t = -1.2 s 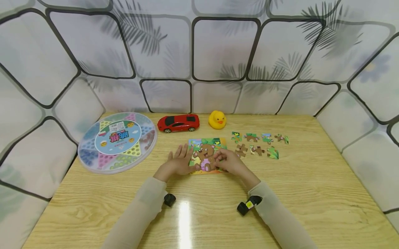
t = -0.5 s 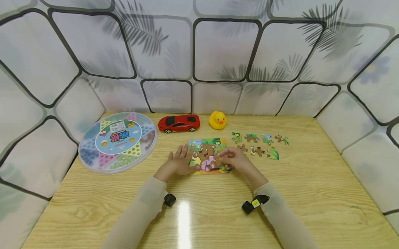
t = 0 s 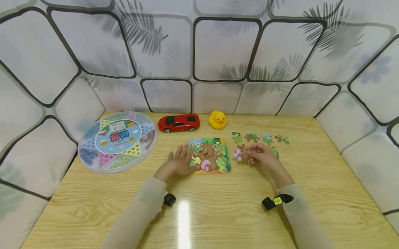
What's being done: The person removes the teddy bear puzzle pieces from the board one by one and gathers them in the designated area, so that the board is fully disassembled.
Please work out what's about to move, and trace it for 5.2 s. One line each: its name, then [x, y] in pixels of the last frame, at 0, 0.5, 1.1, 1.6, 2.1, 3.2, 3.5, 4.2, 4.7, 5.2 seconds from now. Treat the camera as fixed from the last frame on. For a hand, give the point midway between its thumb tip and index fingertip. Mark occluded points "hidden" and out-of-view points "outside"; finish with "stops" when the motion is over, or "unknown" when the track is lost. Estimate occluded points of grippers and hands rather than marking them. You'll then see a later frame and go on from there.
pink and brown puzzle piece: [242, 156] [273, 151] [288, 153] stops
right hand: [247, 151] [278, 147] [294, 149] [295, 151] [295, 151] [284, 143] [268, 143] [230, 150] [209, 159] [205, 161]

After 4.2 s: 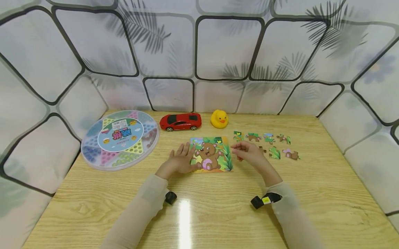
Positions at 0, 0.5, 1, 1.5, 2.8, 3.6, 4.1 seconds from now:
yellow, brown and pink puzzle piece: [199, 163] [199, 163] [199, 163] [199, 163] [200, 162] [233, 161] [252, 161]
right hand: [232, 149] [211, 158] [206, 159] [205, 161] [207, 157] [235, 156] [255, 157]

